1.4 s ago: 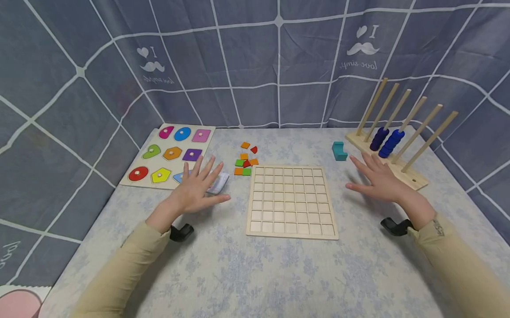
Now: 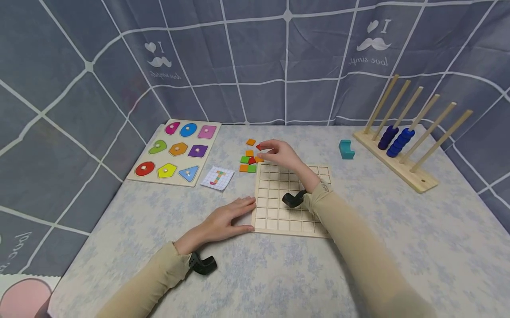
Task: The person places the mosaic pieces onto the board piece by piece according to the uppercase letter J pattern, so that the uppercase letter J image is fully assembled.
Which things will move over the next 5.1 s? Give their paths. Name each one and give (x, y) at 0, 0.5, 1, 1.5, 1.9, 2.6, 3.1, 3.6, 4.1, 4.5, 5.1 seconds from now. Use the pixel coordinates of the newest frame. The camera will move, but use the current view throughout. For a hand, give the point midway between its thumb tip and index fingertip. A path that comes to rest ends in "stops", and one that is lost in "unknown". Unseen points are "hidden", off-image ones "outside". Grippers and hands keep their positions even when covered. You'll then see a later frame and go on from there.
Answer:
green square tile: (252, 169) (252, 169) (252, 168) (258, 164) (287, 171) (294, 176) stops
right hand: (257, 150) (248, 165) (248, 168) (256, 164) (283, 166) (290, 173) (291, 171) (291, 171) (281, 158) (259, 149) (247, 152)

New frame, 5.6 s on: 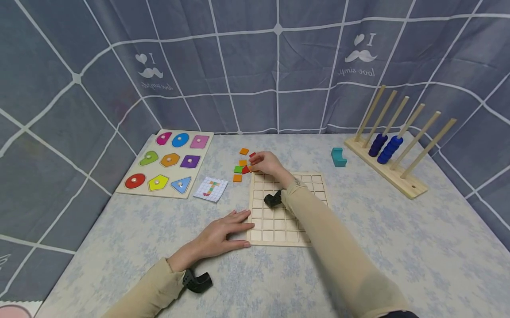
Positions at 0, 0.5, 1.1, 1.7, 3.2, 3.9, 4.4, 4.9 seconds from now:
orange square tile: (253, 168) (254, 166) (265, 163) (279, 180) (278, 185) stops
right hand: (246, 165) (248, 166) (262, 162) (277, 174) (274, 176) (249, 165) (239, 168) (235, 172)

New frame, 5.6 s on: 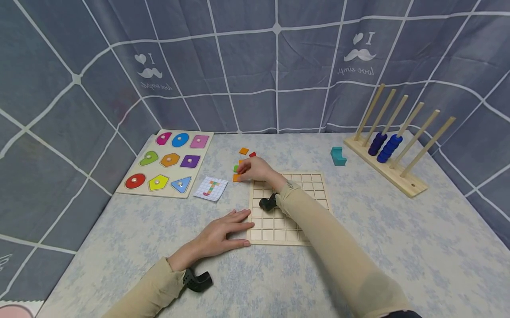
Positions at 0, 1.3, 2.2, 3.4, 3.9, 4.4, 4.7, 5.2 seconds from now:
orange square tile: (237, 178) (297, 184) (299, 185) hidden hidden hidden hidden hidden
right hand: (234, 177) (294, 179) (296, 181) (259, 152) (248, 151) (244, 156) (243, 158) (241, 159)

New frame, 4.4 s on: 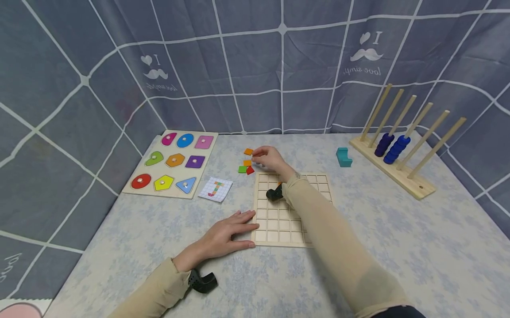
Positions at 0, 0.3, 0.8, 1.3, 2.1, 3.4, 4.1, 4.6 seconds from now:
orange square tile: (247, 163) (247, 163) (246, 163) (247, 163) (287, 169) (294, 195) stops
right hand: (249, 157) (247, 159) (246, 160) (246, 162) (285, 168) (291, 192) (283, 180) (260, 162)

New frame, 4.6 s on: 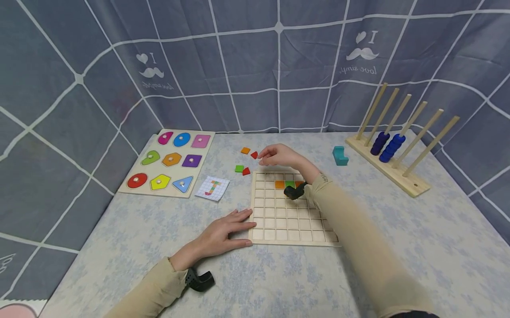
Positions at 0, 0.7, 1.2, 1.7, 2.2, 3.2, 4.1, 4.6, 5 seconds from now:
green square tile: (239, 168) (239, 168) (239, 168) (238, 168) (239, 169) (282, 174) (291, 203) stops
right hand: (256, 160) (240, 159) (237, 163) (235, 167) (236, 167) (280, 170) (290, 200) (287, 196) (273, 173)

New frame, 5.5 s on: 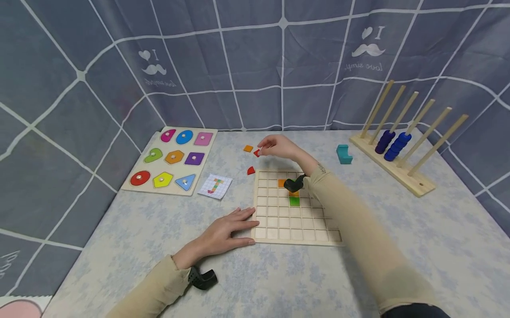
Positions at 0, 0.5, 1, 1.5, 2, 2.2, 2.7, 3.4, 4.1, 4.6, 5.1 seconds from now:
orange square tile: (248, 148) (248, 148) (248, 148) (247, 149) (247, 156) (248, 156) (260, 155) (296, 198) (296, 208) stops
right hand: (257, 150) (251, 142) (248, 145) (245, 148) (244, 155) (244, 156) (258, 156) (293, 195) (294, 207) (281, 180) (259, 151)

